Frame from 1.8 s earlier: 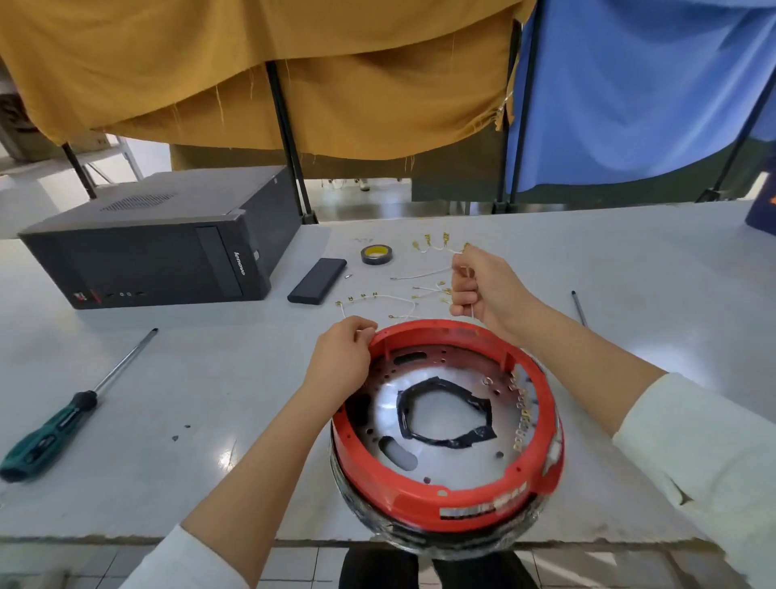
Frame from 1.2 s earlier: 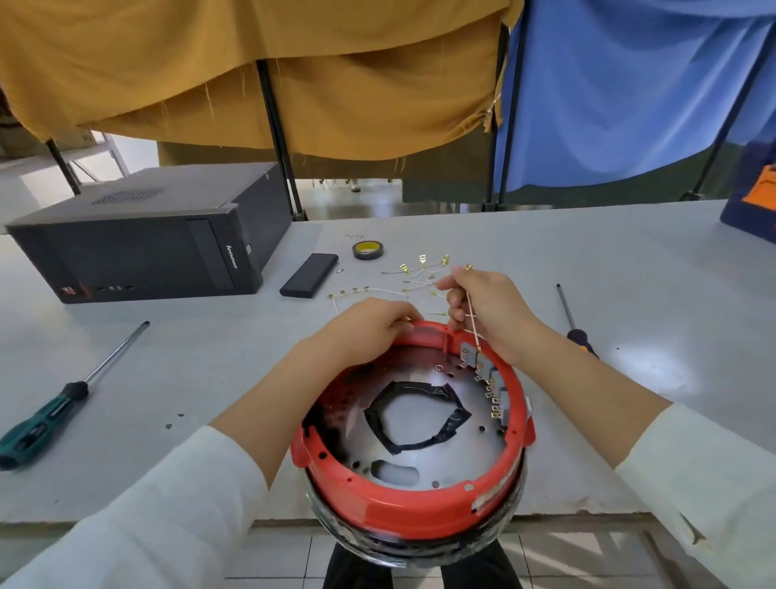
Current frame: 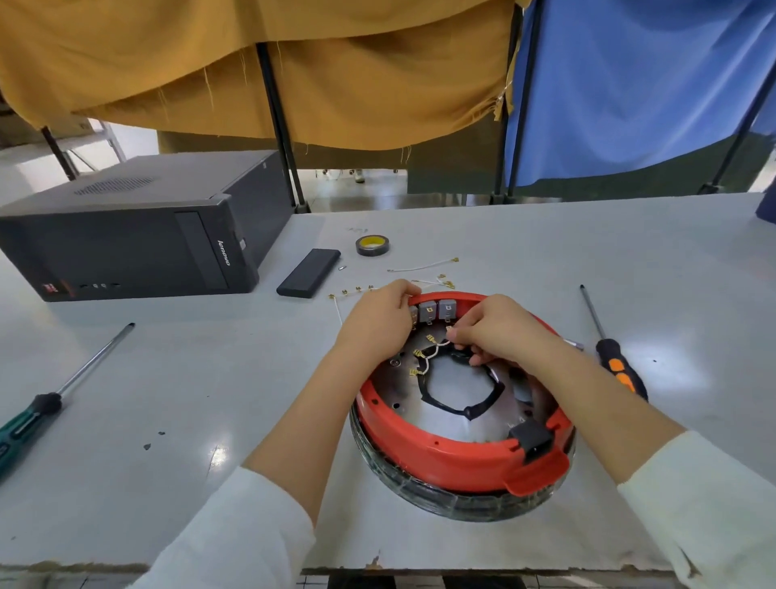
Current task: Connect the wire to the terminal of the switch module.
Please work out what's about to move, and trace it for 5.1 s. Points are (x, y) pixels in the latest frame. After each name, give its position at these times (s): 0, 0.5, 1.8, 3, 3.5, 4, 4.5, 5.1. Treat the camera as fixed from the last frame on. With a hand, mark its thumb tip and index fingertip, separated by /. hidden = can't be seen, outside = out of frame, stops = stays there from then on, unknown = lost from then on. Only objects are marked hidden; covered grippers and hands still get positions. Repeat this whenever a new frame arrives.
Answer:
white daisy-chain wire with four spade terminals: (433, 350) (435, 347) (431, 341) (418, 344) (419, 351) (421, 351) (422, 350) (416, 347)
right hand: (447, 334)/(451, 340) (466, 332)/(457, 339) (461, 325)/(461, 334) (431, 314)/(442, 320) (429, 329)/(447, 335) (437, 329)/(446, 335) (435, 329)/(450, 333) (436, 323)/(444, 334)

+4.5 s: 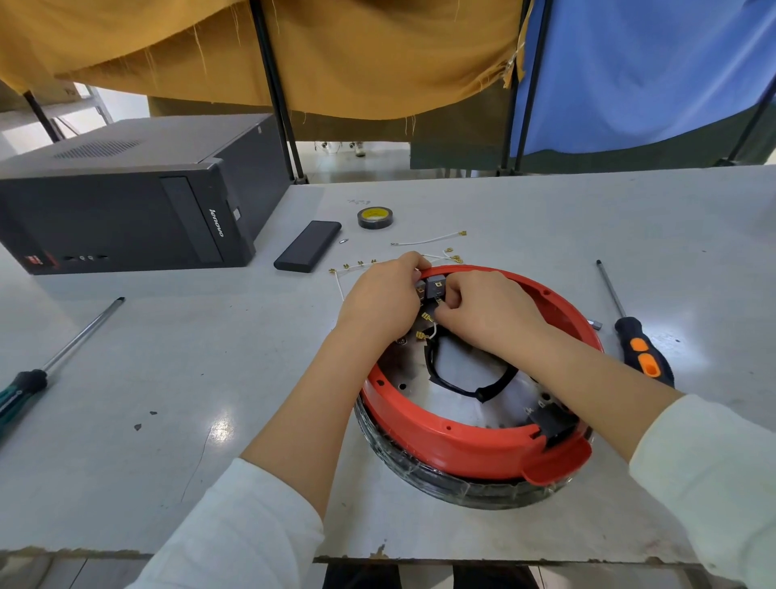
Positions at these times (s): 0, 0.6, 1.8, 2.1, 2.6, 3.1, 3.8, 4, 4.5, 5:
white daisy-chain wire with four spade terminals: (429, 328) (423, 324) (418, 322) (417, 325) (416, 326) (416, 324) (417, 325) (420, 319) stops
left hand: (408, 269)/(422, 261) (407, 269)/(423, 260) (407, 267)/(422, 261) (407, 267)/(420, 262) (407, 266)/(420, 261) (406, 266)/(420, 261) (406, 266)/(419, 261) (394, 258)/(409, 263) (383, 267)/(395, 279) (384, 268)/(399, 277)
right hand: (444, 305)/(460, 309) (445, 299)/(454, 311) (415, 311)/(432, 316) (420, 312)/(439, 321) (426, 315)/(435, 319) (427, 310)/(435, 317) (426, 305)/(433, 317) (434, 315)/(431, 319) (431, 307)/(422, 310) (432, 303)/(428, 311)

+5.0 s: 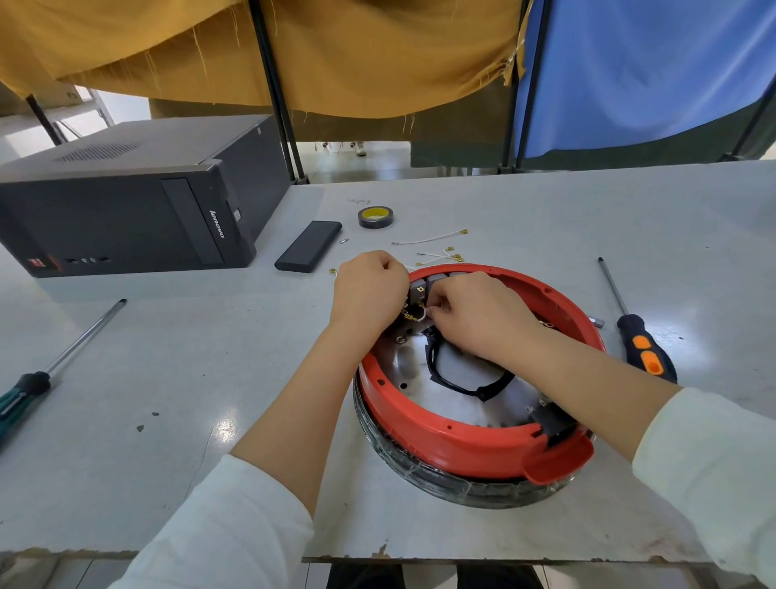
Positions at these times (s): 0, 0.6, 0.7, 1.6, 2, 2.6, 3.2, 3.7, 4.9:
round cooker base with red rim: (478, 385) (478, 385) (477, 384) (478, 385) (478, 386) (477, 385) (477, 387) (484, 397) (492, 392)
white daisy-chain wire with four spade terminals: (418, 316) (409, 315) (407, 315) (407, 317) (406, 317) (406, 317) (408, 317) (428, 317) (456, 322)
left hand: (384, 267)/(400, 277) (382, 266)/(393, 280) (383, 268)/(393, 282) (375, 266)/(379, 289) (369, 271)/(370, 288) (370, 271)/(371, 294) (371, 268)/(370, 293) (382, 274)/(383, 293) (396, 289)/(397, 285)
right hand: (433, 302)/(429, 310) (405, 319)/(416, 318) (408, 314)/(420, 318) (409, 316)/(414, 318) (406, 315)/(415, 319) (406, 312)/(413, 317) (415, 314)/(419, 321) (425, 291)/(427, 297) (461, 268)/(460, 268)

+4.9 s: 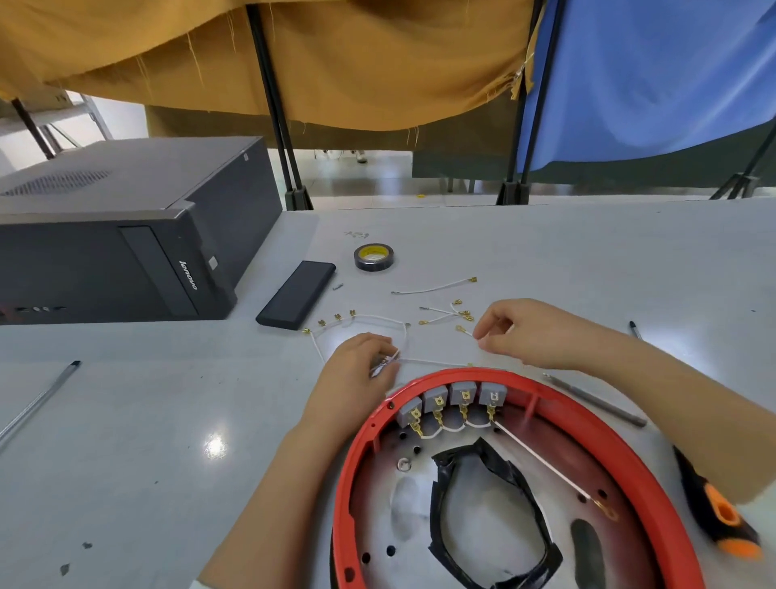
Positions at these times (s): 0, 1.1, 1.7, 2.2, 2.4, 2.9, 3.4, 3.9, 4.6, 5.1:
round cooker base with red rim: (509, 498) (509, 498) (509, 498) (509, 498) (509, 498) (509, 498) (509, 498) (487, 514) stops
short white wire with two spade terminals and a ring: (466, 332) (466, 342) (456, 337) (456, 339) (456, 339) (455, 294) (462, 386) (483, 370) (462, 426) (459, 419)
left hand: (395, 360)/(396, 353) (378, 354)/(390, 353) (385, 357)/(396, 358) (385, 357)/(396, 357) (386, 356)/(397, 357) (415, 300)/(424, 286) (460, 356)/(442, 353) (444, 370)/(457, 360) (406, 377)/(425, 354) (408, 375)/(425, 355)
right hand: (472, 342)/(471, 340) (476, 338)/(471, 343) (467, 332)/(455, 321) (469, 333)/(466, 333) (463, 336)/(469, 334) (482, 310)/(475, 302) (452, 355)/(460, 347) (490, 370)/(495, 379) (471, 418)/(474, 430) (469, 414)/(471, 427)

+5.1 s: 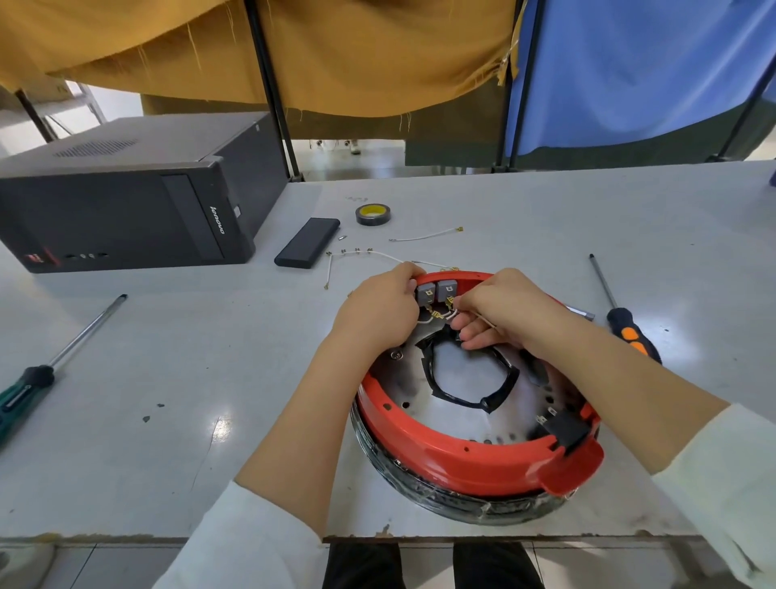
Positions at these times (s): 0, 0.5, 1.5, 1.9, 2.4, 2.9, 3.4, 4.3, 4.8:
short white wire with two spade terminals and a ring: (446, 312) (442, 311) (439, 312) (443, 309) (431, 308) (430, 305) (430, 305) (472, 320) (472, 320)
left hand: (406, 277)/(419, 268) (405, 278)/(419, 268) (406, 278)/(423, 271) (406, 277)/(422, 270) (406, 278)/(422, 272) (405, 278)/(421, 271) (405, 276)/(413, 277) (408, 278)/(421, 277) (382, 259)/(378, 251)
right hand: (454, 309)/(456, 317) (462, 312)/(451, 313) (459, 304)/(456, 310) (420, 304)/(435, 302) (434, 304)/(443, 312) (435, 301)/(439, 309) (441, 300)/(441, 311) (463, 260)/(457, 265) (460, 257)/(486, 292)

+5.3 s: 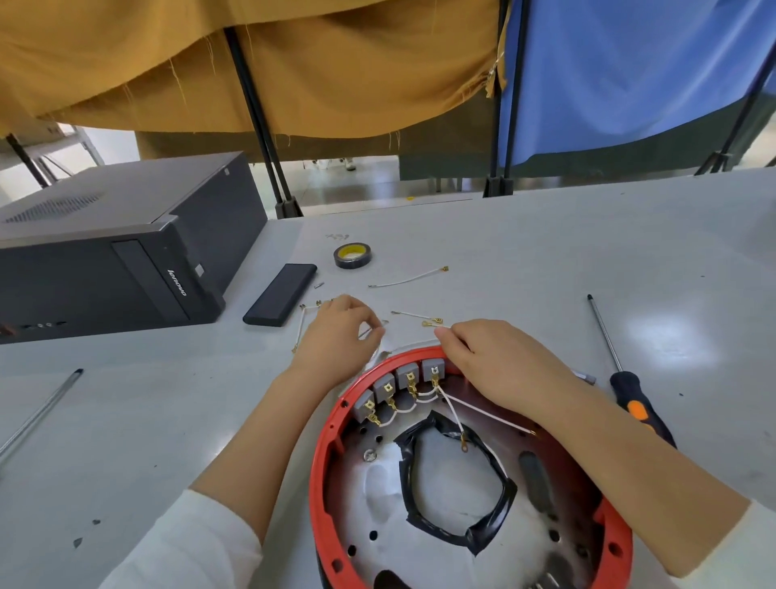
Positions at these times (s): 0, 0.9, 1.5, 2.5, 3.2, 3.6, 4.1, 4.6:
round cooker base with red rim: (468, 480) (472, 483) (460, 539) (463, 523) (463, 527) (462, 527) (463, 527) (466, 522)
short white wire with a single spade terminal: (416, 316) (405, 292) (398, 336) (415, 399) (424, 391) (396, 396) (428, 433) (394, 408)
left hand: (378, 324)/(379, 328) (389, 287)/(404, 296) (392, 337)/(400, 325) (361, 364)/(384, 357) (384, 370)/(393, 373) (387, 370)/(393, 378) (370, 362)/(382, 354) (365, 365)/(386, 352)
right hand: (437, 324)/(466, 363) (436, 324)/(443, 335) (405, 328)/(400, 326) (403, 400)/(396, 405) (402, 385)/(393, 391) (398, 389)/(398, 391) (399, 403)/(403, 416) (406, 400)/(404, 416)

